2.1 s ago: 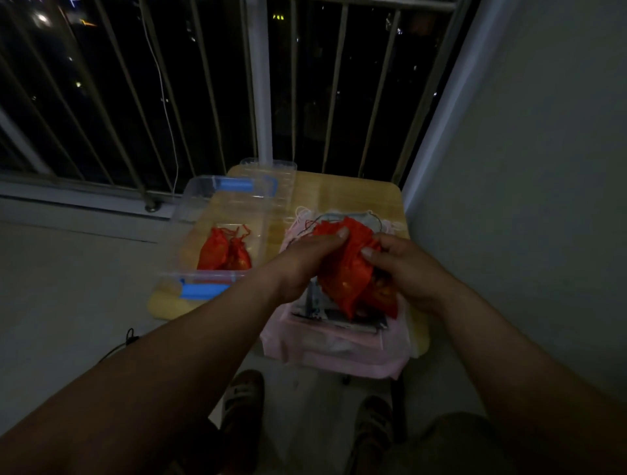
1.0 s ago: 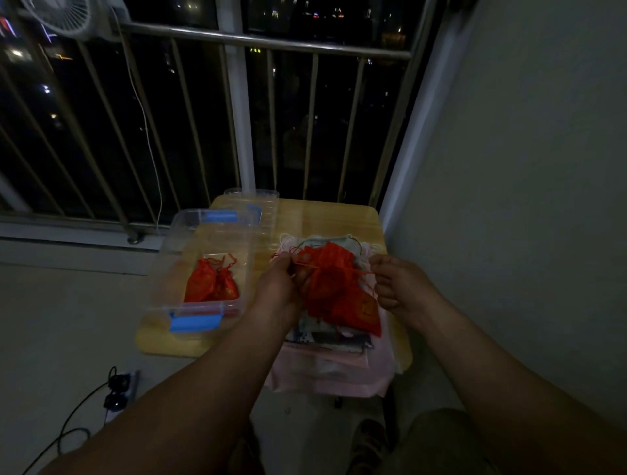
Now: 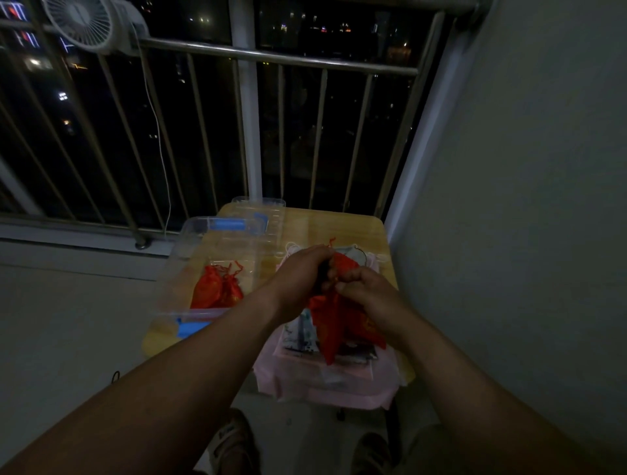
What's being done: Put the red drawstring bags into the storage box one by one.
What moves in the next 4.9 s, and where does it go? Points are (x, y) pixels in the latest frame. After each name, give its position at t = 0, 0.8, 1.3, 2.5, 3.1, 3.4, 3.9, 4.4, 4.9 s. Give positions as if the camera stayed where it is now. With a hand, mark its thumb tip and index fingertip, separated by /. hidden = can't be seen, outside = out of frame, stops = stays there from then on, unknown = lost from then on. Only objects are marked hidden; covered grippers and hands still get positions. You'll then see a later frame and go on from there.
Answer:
red drawstring bag with gold print: (328, 323) (321, 292) (321, 304) (319, 299) (321, 303) (320, 304) (321, 306) (322, 313) (327, 314)
left hand: (332, 251)/(332, 269) (311, 260)/(320, 273) (322, 253)/(323, 268) (325, 274)/(325, 281) (331, 281)/(331, 282) (330, 282)/(323, 286) (326, 280)/(327, 286) (323, 286)/(321, 286) (320, 283)/(315, 284)
right hand: (336, 285)/(336, 284) (343, 271)/(338, 271) (332, 284)/(328, 287) (334, 273)/(331, 275) (338, 278)/(333, 280) (338, 275)/(334, 280) (327, 272)/(324, 271) (326, 274)/(323, 275) (335, 266)/(330, 269)

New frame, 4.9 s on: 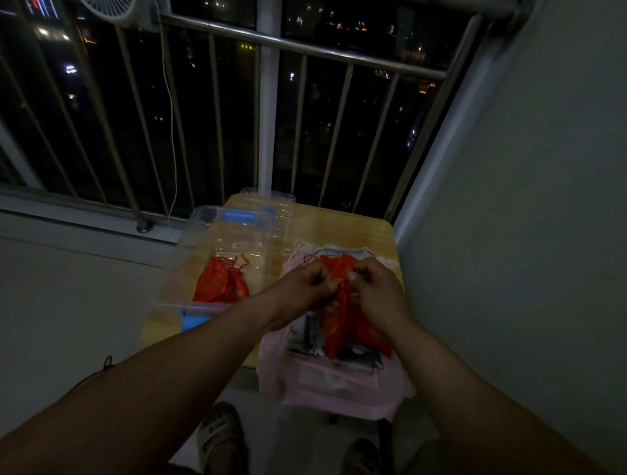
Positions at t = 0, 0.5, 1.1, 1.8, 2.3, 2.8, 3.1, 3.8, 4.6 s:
red drawstring bag with gold print: (336, 318) (330, 306) (241, 254) (241, 270) stops
red drawstring bag with gold print: hidden hidden hidden (344, 293) (345, 282) (344, 278) (348, 290) (343, 301) (343, 305)
left hand: (333, 286)/(329, 288) (334, 275)/(335, 277) (217, 217)/(209, 205) (334, 286)/(331, 290) (342, 273)/(343, 268) (335, 239)/(345, 246) (333, 248)/(347, 252) (312, 253)/(327, 261) (297, 255)/(308, 254)
right hand: (350, 270)/(346, 273) (341, 254)/(335, 257) (277, 213)/(286, 212) (362, 295)/(358, 298) (354, 269)/(353, 265) (362, 249)/(352, 249) (365, 261)/(356, 258) (371, 266)/(358, 269) (383, 279)/(375, 275)

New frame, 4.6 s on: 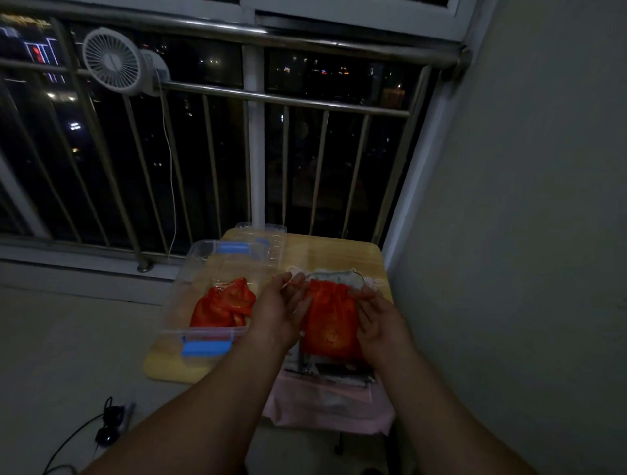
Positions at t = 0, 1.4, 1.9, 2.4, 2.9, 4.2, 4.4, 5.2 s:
red drawstring bag with gold print: (330, 321) (319, 357) (326, 358) (323, 368) (317, 396) (325, 375) (329, 382) (344, 426)
left hand: (285, 278)/(296, 276) (330, 277)/(337, 289) (309, 303)/(319, 307) (334, 294)/(342, 300) (318, 345)/(323, 342) (303, 346)/(302, 358) (306, 363)/(307, 366) (321, 380)/(316, 382)
right hand: (364, 294)/(357, 291) (329, 315)/(324, 322) (334, 331)/(328, 330) (316, 343)/(312, 342) (321, 343)/(319, 350) (311, 349)/(308, 350) (317, 358)/(314, 361) (324, 367)/(320, 370)

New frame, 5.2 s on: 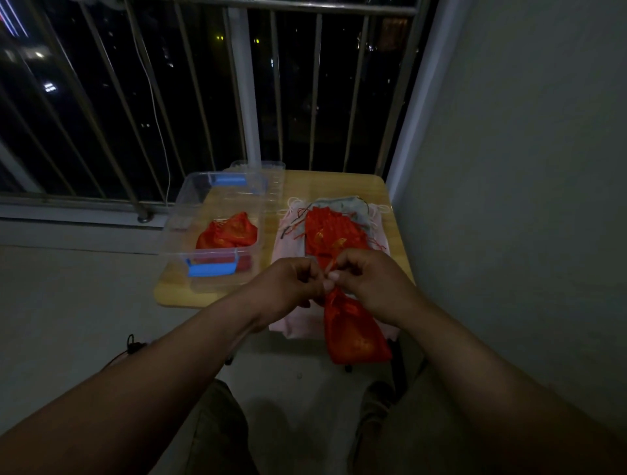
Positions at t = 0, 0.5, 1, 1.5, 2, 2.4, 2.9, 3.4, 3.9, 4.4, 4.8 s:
red drawstring bag with gold print: (353, 330) (342, 299) (338, 323) (352, 323) (340, 302) (334, 302) (252, 230) (233, 231) stops
red drawstring bag with gold print: (334, 235) (334, 235) (334, 235) (334, 235) (334, 235) (334, 235) (334, 235) (334, 235) (334, 235) (347, 242) (355, 240)
left hand: (328, 285)/(324, 288) (326, 289)/(325, 292) (321, 284)/(327, 290) (327, 277)/(321, 280) (312, 266)/(312, 271) (318, 262)/(315, 269) (237, 201)/(234, 208) (215, 199)/(211, 183) (314, 210)/(317, 210) (342, 240)/(337, 251) (360, 241)/(356, 254)
right hand: (331, 274)/(327, 276) (327, 277)/(324, 279) (325, 276)/(316, 278) (327, 261)/(322, 266) (342, 243)/(333, 246) (340, 238)/(330, 243) (255, 205)/(248, 222) (265, 203)/(271, 209) (363, 231)/(356, 239) (361, 257)/(355, 251) (369, 244)/(375, 244)

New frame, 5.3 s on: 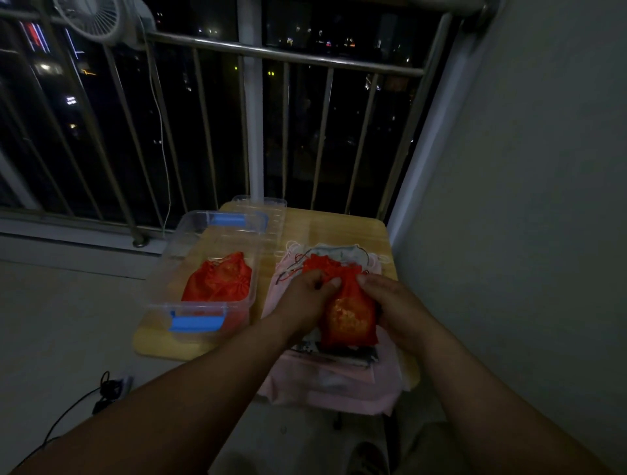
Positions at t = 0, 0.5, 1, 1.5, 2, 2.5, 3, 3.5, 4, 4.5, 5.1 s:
red drawstring bag with gold print: (348, 310) (343, 312) (336, 316) (335, 323) (343, 323) (306, 341) (308, 335) (311, 331) (320, 312) (306, 345) (311, 339)
left hand: (337, 278)/(342, 280) (324, 274)/(312, 295) (302, 279)/(296, 290) (341, 262)/(331, 286) (352, 254)/(336, 284) (336, 260)/(323, 288) (328, 259)/(316, 288) (327, 252)/(316, 283) (307, 268)/(295, 289) (338, 260)/(325, 281) (311, 297)/(308, 304)
right hand: (356, 278)/(346, 278) (369, 273)/(356, 272) (384, 285)/(388, 293) (357, 255)/(344, 262) (362, 242)/(344, 237) (343, 291)/(324, 284) (322, 297)/(314, 298) (326, 288)/(317, 288) (344, 283)/(342, 283) (312, 316)/(308, 319) (321, 302)/(320, 306)

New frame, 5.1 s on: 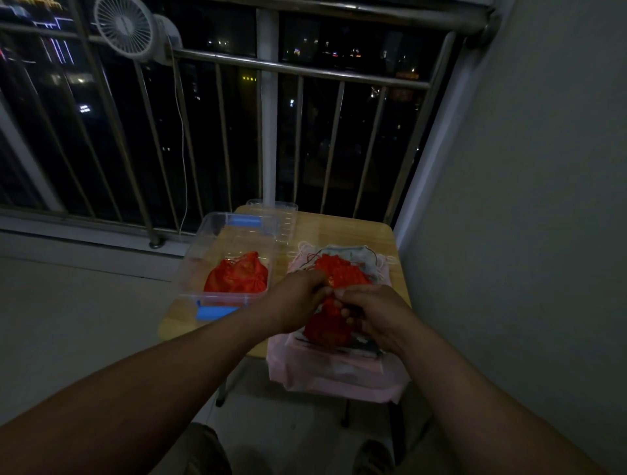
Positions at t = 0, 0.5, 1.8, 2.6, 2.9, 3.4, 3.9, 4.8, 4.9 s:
red drawstring bag with gold print: (328, 324) (331, 321) (326, 340) (324, 335) (327, 345) (330, 339) (334, 331) (334, 337) (336, 337)
left hand: (327, 289)/(324, 296) (331, 293)/(332, 300) (329, 304)/(325, 309) (325, 299)/(333, 300) (327, 303)/(332, 299) (327, 301)/(329, 303) (330, 296)/(334, 299) (333, 293)/(339, 297) (334, 290)/(338, 300)
right hand: (336, 294)/(334, 298) (340, 294)/(335, 297) (336, 298)/(333, 300) (331, 291)/(319, 288) (331, 292)/(322, 289) (333, 290)/(325, 287) (332, 287)/(324, 285) (337, 280)/(330, 280) (337, 281)/(331, 281)

